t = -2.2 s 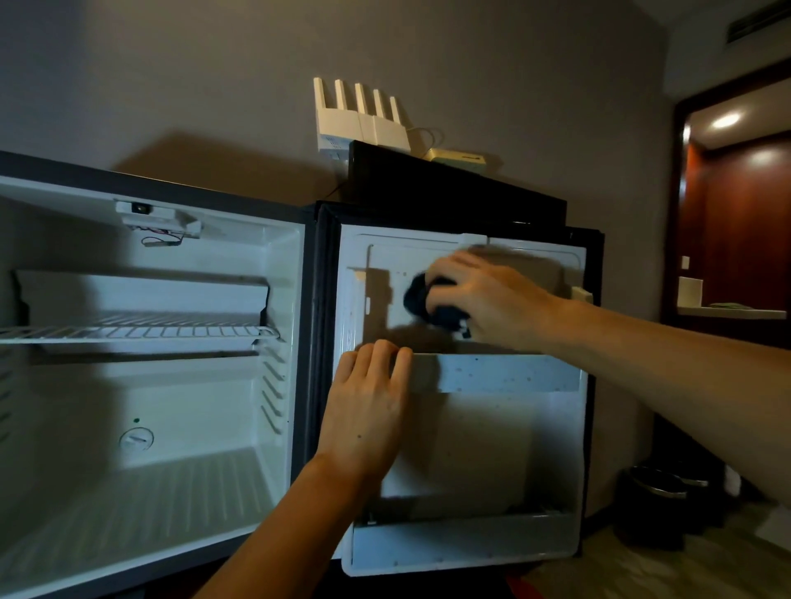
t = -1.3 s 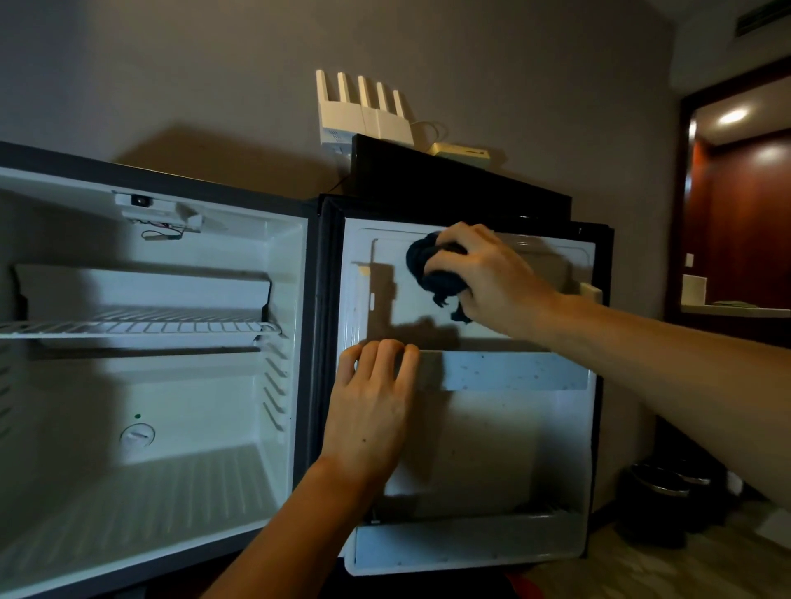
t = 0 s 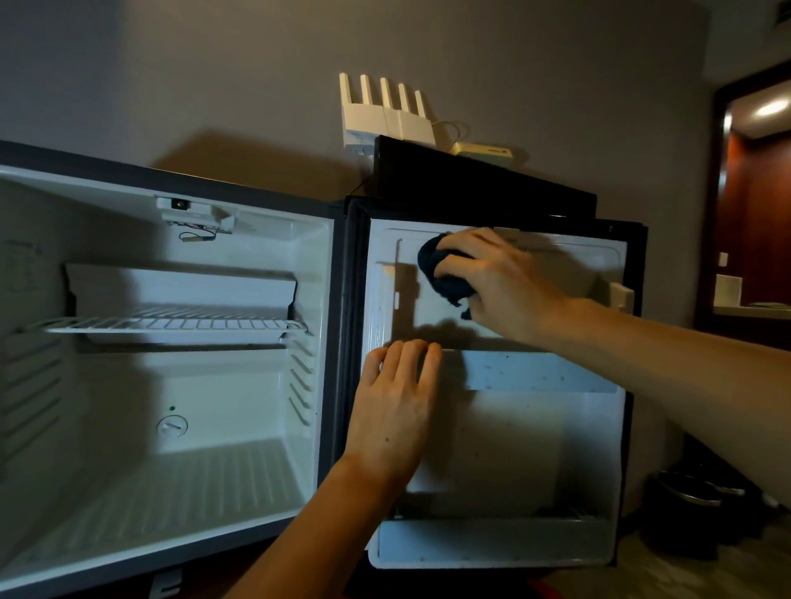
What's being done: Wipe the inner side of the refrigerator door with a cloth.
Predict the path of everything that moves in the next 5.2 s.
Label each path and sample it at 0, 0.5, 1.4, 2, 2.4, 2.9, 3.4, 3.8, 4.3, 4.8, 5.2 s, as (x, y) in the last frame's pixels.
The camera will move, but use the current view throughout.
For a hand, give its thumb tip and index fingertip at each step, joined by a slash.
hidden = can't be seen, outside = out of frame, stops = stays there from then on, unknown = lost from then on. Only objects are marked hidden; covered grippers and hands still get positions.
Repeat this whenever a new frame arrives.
dark cloth: (445, 268) (421, 320) (560, 312) (617, 370) (610, 369) (593, 392) (601, 371) (596, 379) (579, 382) (567, 388) (562, 379)
left hand: (427, 414)/(425, 350) (426, 389)/(429, 355) (450, 399)/(433, 357) (432, 387)/(433, 352) stops
right hand: (470, 294)/(443, 267) (450, 331)/(413, 322) (603, 345)/(569, 325) (622, 409)/(612, 365) (617, 401)/(602, 363) (620, 428)/(587, 392) (608, 397)/(591, 364) (600, 402)/(583, 370) (589, 401)/(574, 372) (581, 409)/(562, 381) (573, 400)/(554, 370)

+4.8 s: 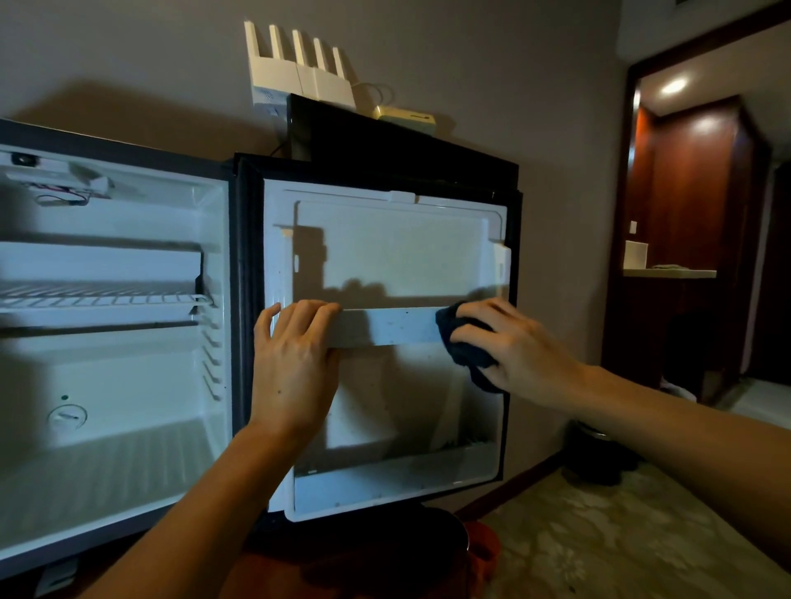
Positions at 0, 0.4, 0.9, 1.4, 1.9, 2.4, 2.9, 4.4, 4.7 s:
dark cloth: (463, 341) (458, 333) (455, 338) (437, 348) (435, 326) (415, 350) (405, 340) (352, 329) (343, 328)
left hand: (337, 350)/(333, 311) (336, 351)/(333, 311) (334, 350)/(333, 311) (335, 349)/(333, 310) (330, 351)/(331, 308) (330, 350)/(332, 308) (327, 350)/(333, 308) (305, 400)/(282, 363) (305, 400)/(283, 363)
right hand: (476, 360)/(458, 335) (468, 352)/(450, 325) (460, 354)/(445, 327) (457, 376)/(432, 350) (442, 346)/(424, 317) (438, 375)/(410, 353) (426, 358)/(399, 337) (368, 355)/(344, 325) (361, 354)/(335, 325)

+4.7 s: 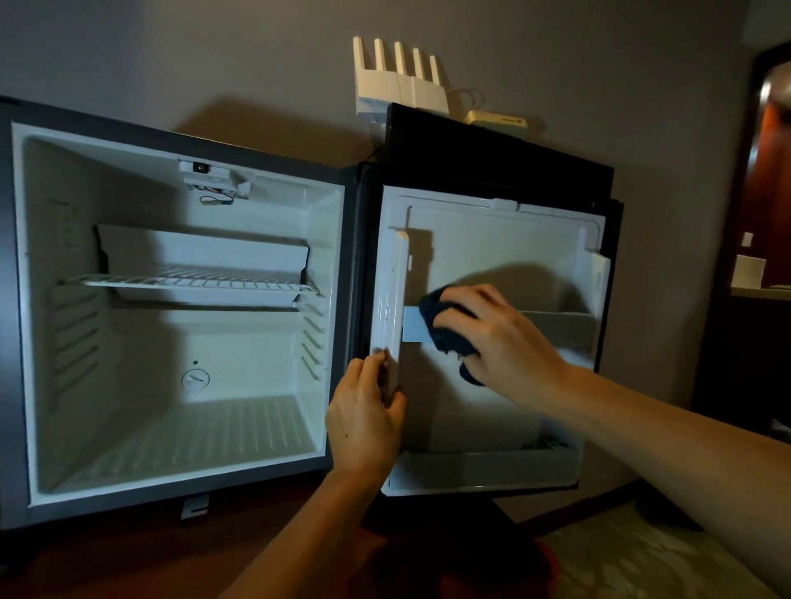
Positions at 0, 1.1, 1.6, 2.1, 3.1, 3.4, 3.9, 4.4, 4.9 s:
dark cloth: (445, 325) hidden hidden hidden (565, 415) (553, 385) (558, 410) (544, 441) (545, 418)
mini fridge door with blue shelves: (487, 343) (480, 345) (480, 341) (476, 334) (473, 332) (477, 338) (484, 341) stops
left hand: (403, 388)/(386, 353) (408, 398)/(341, 373) (324, 439)/(316, 378) (325, 438)/(345, 384) (401, 498)/(410, 461) (396, 507)/(410, 459) (397, 527)/(403, 466) stops
right hand: (460, 351)/(439, 322) (374, 320)/(369, 302) (364, 423)/(360, 405) (371, 523)/(358, 499) (569, 410)/(556, 382) (579, 411)/(551, 382) (575, 444)/(551, 415) (578, 465)/(551, 461) (573, 442)/(544, 425)

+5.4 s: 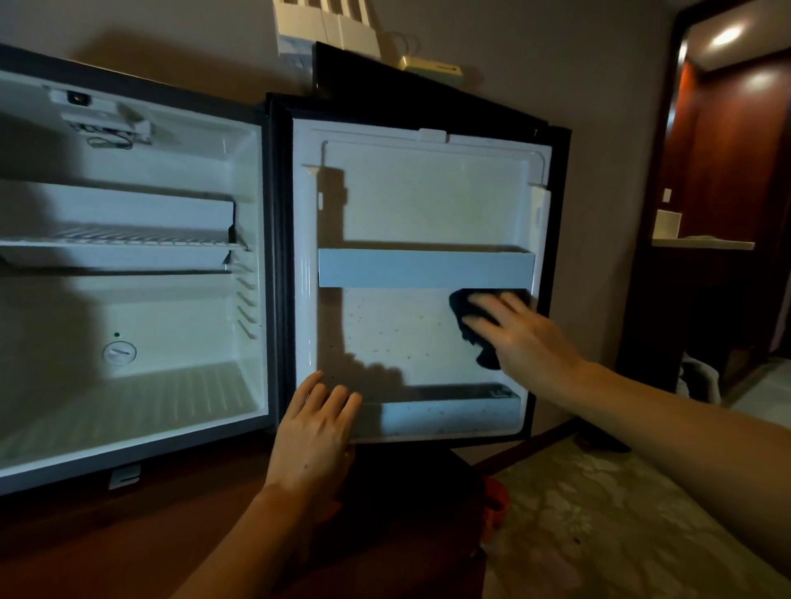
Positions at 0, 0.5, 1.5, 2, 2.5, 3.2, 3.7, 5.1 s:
dark cloth: (476, 319) (466, 375) (470, 319) (453, 330) (448, 365) (455, 323) (428, 340) (409, 370)
left hand: (342, 465)/(348, 408) (343, 466)/(347, 407) (343, 456)/(349, 407) (347, 460)/(350, 409) (345, 454)/(349, 408) (345, 454)/(349, 410) (345, 451)/(348, 409) (341, 445)/(347, 411)
right hand: (498, 351)/(471, 327) (507, 396)/(475, 397) (497, 348)/(465, 319) (484, 355)/(451, 338) (487, 384)/(454, 384) (482, 343)/(446, 313) (460, 365)/(426, 358) (444, 382)/(421, 389)

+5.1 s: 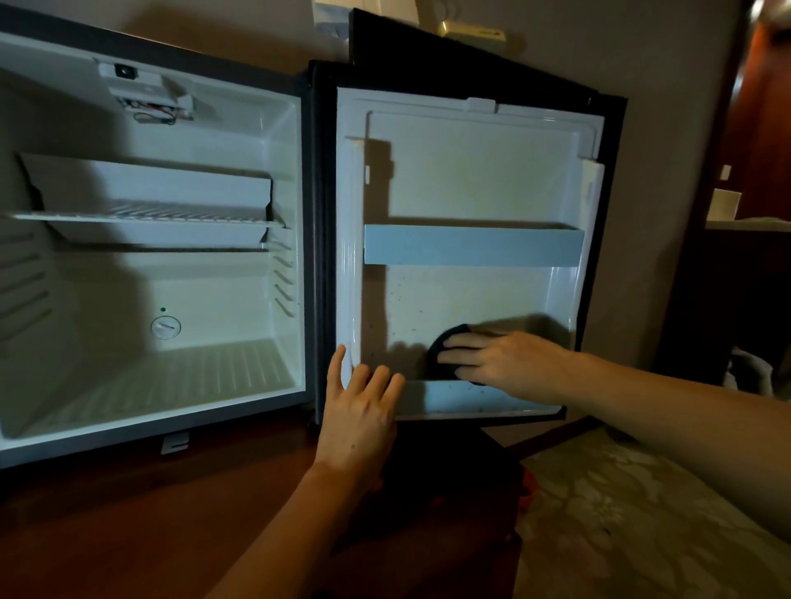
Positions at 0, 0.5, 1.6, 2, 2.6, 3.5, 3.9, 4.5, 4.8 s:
dark cloth: (447, 352) (444, 352) (442, 302) (430, 319) (439, 307) (424, 317) (424, 303) (405, 353) (401, 302)
left hand: (379, 424)/(384, 390) (381, 429)/(387, 390) (382, 428)/(388, 390) (385, 427)/(389, 387) (383, 425)/(389, 385) (385, 422)/(389, 389) (385, 452)/(388, 393) (382, 434)/(387, 391) (386, 435)/(393, 393)
right hand: (484, 366)/(459, 372) (488, 378)/(462, 377) (473, 338)/(437, 302) (467, 342)/(434, 329) (468, 340)/(433, 310) (461, 352)/(424, 331) (453, 334)/(421, 302) (438, 369)/(421, 373) (430, 343)/(399, 293)

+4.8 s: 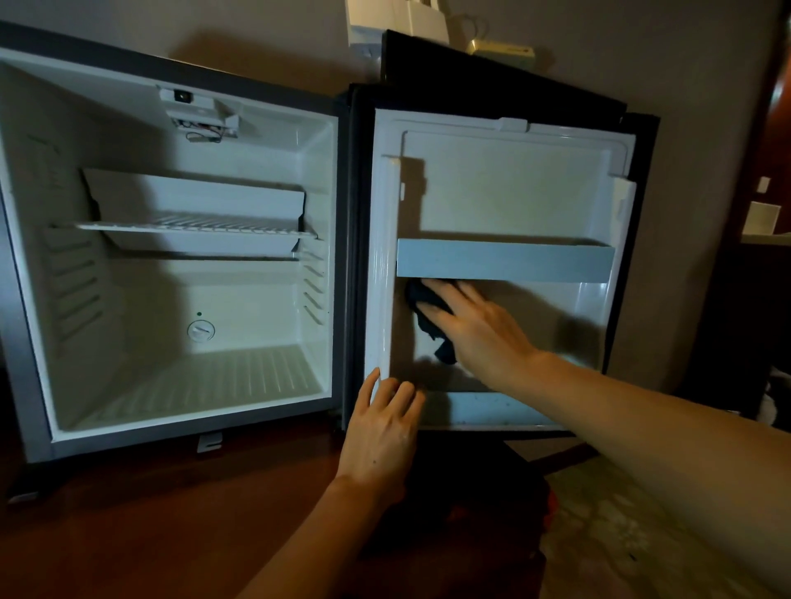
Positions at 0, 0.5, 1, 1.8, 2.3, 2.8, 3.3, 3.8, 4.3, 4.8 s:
dark cloth: (429, 314) (426, 361) (519, 351) (567, 379) (565, 440) (566, 420) (566, 406) (558, 419) (559, 422) (547, 420)
left hand: (412, 444)/(419, 402) (398, 432)/(409, 403) (406, 446)/(412, 397) (369, 448)/(387, 391) (376, 441)/(390, 390) (376, 454)/(391, 391) (376, 441)/(390, 390) (374, 466)/(388, 392) (376, 444)/(391, 392) (375, 444)/(392, 392)
right hand: (457, 354)/(428, 305) (454, 378)/(442, 382) (568, 385)/(533, 373) (591, 418)/(565, 380) (586, 469)/(564, 449) (595, 448)/(563, 423) (587, 445)/(562, 407) (578, 458)/(554, 429) (589, 454)/(557, 432) (567, 449)/(545, 418)

